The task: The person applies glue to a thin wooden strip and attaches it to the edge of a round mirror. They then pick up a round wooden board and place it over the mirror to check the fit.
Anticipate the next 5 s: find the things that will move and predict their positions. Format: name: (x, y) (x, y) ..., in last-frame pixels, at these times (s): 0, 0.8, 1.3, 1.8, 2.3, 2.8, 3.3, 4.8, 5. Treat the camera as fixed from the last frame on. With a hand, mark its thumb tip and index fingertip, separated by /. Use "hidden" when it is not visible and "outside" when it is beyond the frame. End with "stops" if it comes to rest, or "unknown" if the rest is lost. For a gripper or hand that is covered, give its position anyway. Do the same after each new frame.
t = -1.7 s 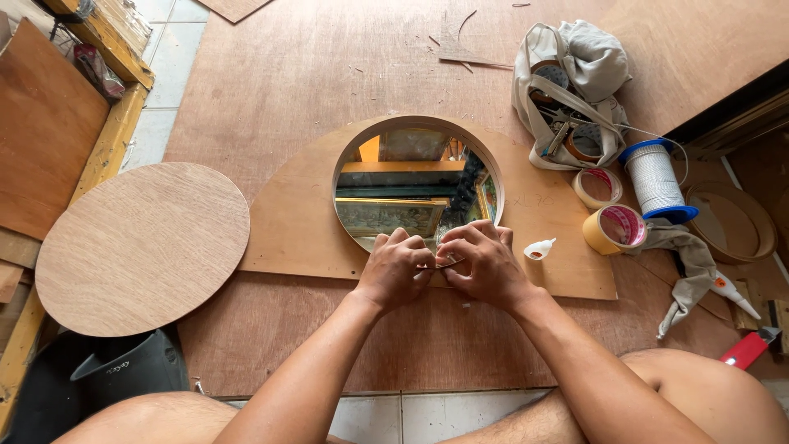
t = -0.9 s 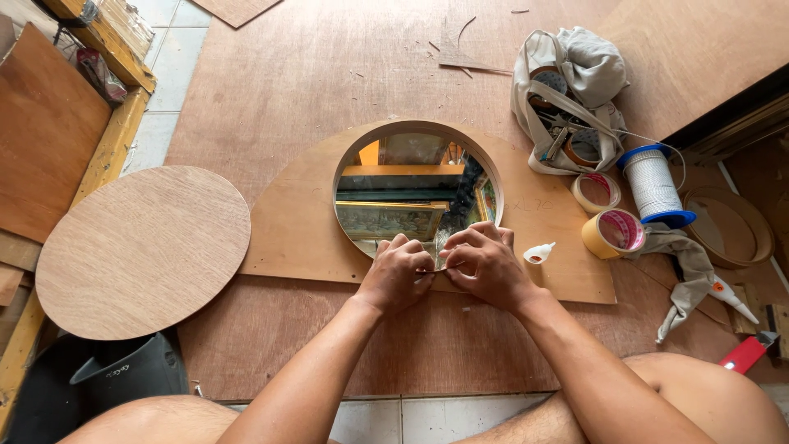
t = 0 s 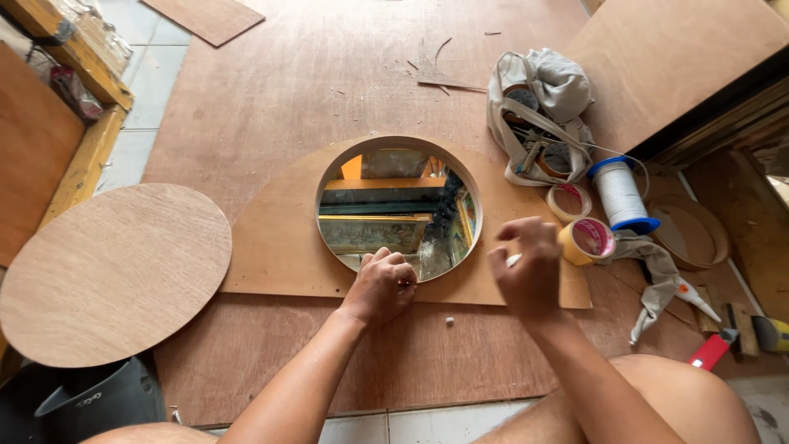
small white glue bottle: (513, 260) (469, 270) (449, 289) stops
right hand: (503, 252)/(502, 240) (458, 284)/(458, 271) (449, 299)/(441, 293) stops

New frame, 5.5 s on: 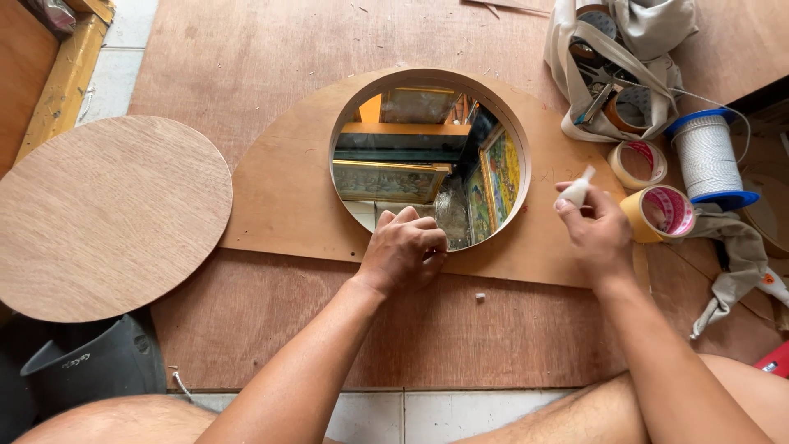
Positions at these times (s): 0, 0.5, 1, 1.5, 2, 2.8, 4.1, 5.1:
thin wooden strip ring: (430, 160) (430, 161) (431, 162) (430, 162) (433, 163) (434, 162) (441, 145) (426, 110)
left hand: (441, 257)/(434, 257) (444, 257)/(435, 256) (443, 257)/(434, 255) (440, 253)/(433, 251) (444, 253)/(434, 255) (440, 258)/(430, 250) (414, 202)/(406, 210) (442, 227)/(425, 232)
right hand: (560, 206)/(561, 191) (562, 215)/(586, 193) (564, 218)/(597, 186) (508, 236)/(514, 203) (460, 257)/(457, 246) (455, 255)/(452, 248) (499, 216)/(492, 234) (498, 217)/(476, 207)

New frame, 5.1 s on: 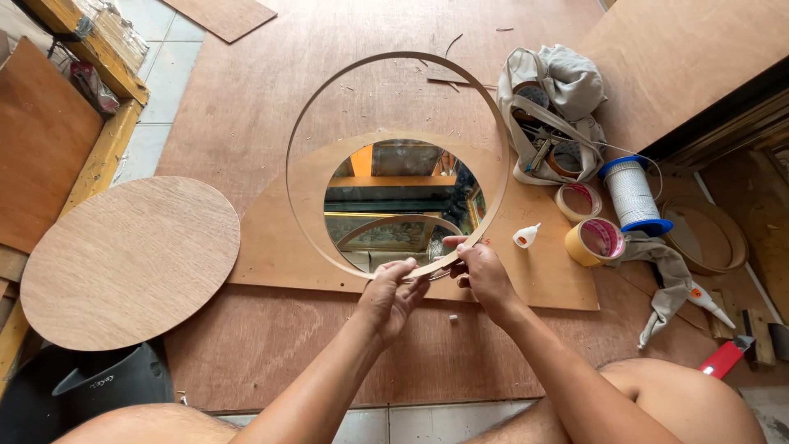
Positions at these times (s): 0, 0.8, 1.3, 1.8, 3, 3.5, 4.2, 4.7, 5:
thin wooden strip ring: (398, 165) (359, 158) (398, 154) (449, 183) (474, 214) (460, 187) (453, 188) (457, 201) (450, 200)
small white glue bottle: (525, 237) (526, 235) (505, 236) (460, 268) (463, 275) (462, 273) (462, 273) (463, 274) (470, 266)
left hand: (415, 257)/(402, 263) (405, 261)/(405, 247) (403, 259)/(404, 243) (412, 264)/(416, 247) stops
right hand: (462, 248)/(445, 241) (504, 250)/(514, 241) (505, 236)/(500, 233) (454, 277)/(459, 274) (455, 282)/(459, 276) (455, 280)/(457, 274) (457, 280)/(456, 273) (458, 282)/(458, 274) (465, 272)/(462, 266)

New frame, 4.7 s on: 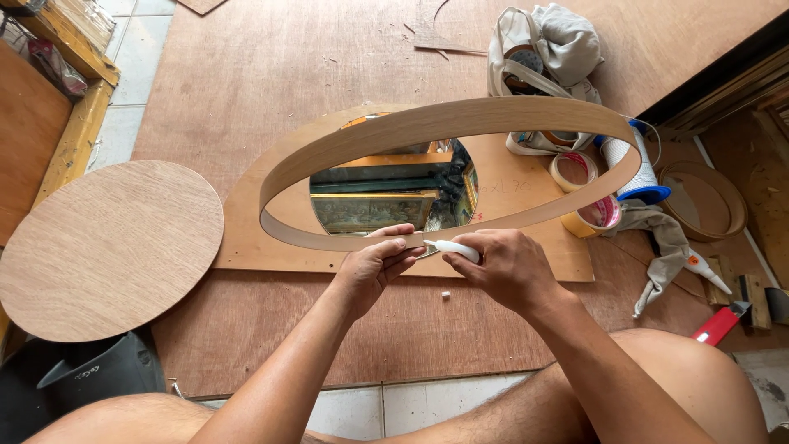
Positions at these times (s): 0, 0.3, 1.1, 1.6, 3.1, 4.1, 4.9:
thin wooden strip ring: (449, 174) (441, 173) (429, 152) (441, 167) (408, 153) (404, 137) (393, 127)
small white glue bottle: (456, 249) (464, 241) (515, 229) stops
small white glue cap: (445, 295) (445, 295) (445, 295) (445, 295) hidden (537, 213) (534, 216)
left hand: (405, 244)/(411, 226) (404, 243)/(411, 226) (392, 235)/(392, 217) (395, 235)/(395, 217) (397, 239)/(390, 224) stops
right hand: (451, 258)/(452, 249) (458, 248)/(455, 241) (511, 238)/(509, 222) (525, 234)/(539, 210) (515, 225)/(505, 216) (541, 209)/(544, 218) (533, 209)/(541, 216)

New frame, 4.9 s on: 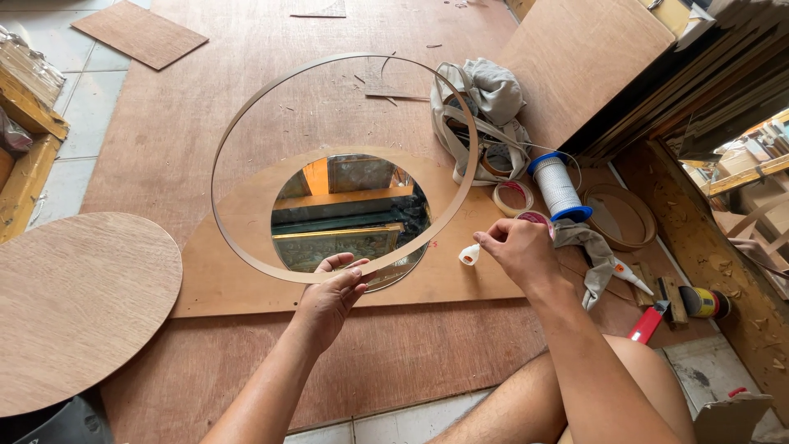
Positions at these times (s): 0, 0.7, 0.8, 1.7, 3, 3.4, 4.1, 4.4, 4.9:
thin wooden strip ring: (345, 169) (370, 195) (383, 221) (455, 236) (472, 299) stops
round mirror: (350, 222) (350, 222) (350, 222) (350, 222) (350, 222) (350, 223) (342, 207) (291, 152) (268, 182)
round wooden board: (65, 313) (65, 313) (65, 313) (65, 313) (65, 313) (65, 313) (65, 313) (16, 320) outside
small white glue bottle: (470, 254) (469, 257) (469, 260) (579, 287) (567, 276) stops
left hand: (357, 270)/(349, 257) (361, 272)/(351, 257) (364, 273)/(355, 259) (396, 320)/(393, 304) (303, 251)/(299, 249) (295, 239)/(275, 246) (236, 258)/(231, 266) (113, 361)/(139, 350) (54, 217)/(10, 230)
right hand: (478, 234)/(486, 239) (474, 241)/(478, 247) (481, 242)/(481, 245) (573, 288)/(576, 278) (376, 170)/(388, 168) (403, 182)/(414, 181) (402, 152)/(403, 151) (375, 149)/(375, 151) (329, 202)/(339, 196)

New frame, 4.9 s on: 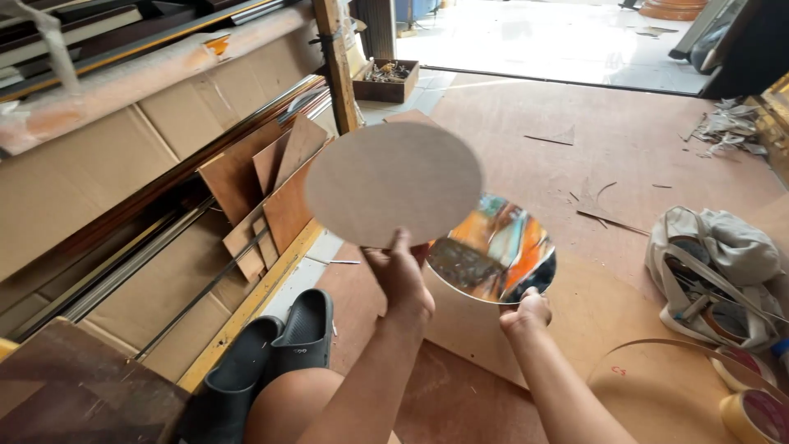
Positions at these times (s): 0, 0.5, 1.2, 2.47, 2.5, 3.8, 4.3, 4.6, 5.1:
thin wooden strip ring: (684, 401) (684, 401) (684, 401) outside outside (550, 321) stops
round mirror: (493, 252) (358, 268) (344, 269) (346, 276) stops
round wooden board: (393, 185) (480, 228) (464, 231) (495, 290) (493, 289) (527, 276) (543, 312) (544, 318) (568, 267)
left hand: (402, 228)/(376, 227) (451, 255)/(437, 247) (448, 252)/(425, 251) (461, 313)/(456, 303) (459, 309)/(455, 300) (480, 304)/(476, 301) (493, 319)/(470, 301) (477, 329)/(471, 313) (480, 292)/(473, 286)
right hand: (526, 285)/(536, 284) (433, 285)/(443, 282) (399, 290)/(413, 290) (558, 405)/(579, 400) (560, 415)/(585, 407) (593, 347)/(575, 346) (600, 363)/(603, 363) (606, 370)/(607, 368) (654, 347)/(651, 357)

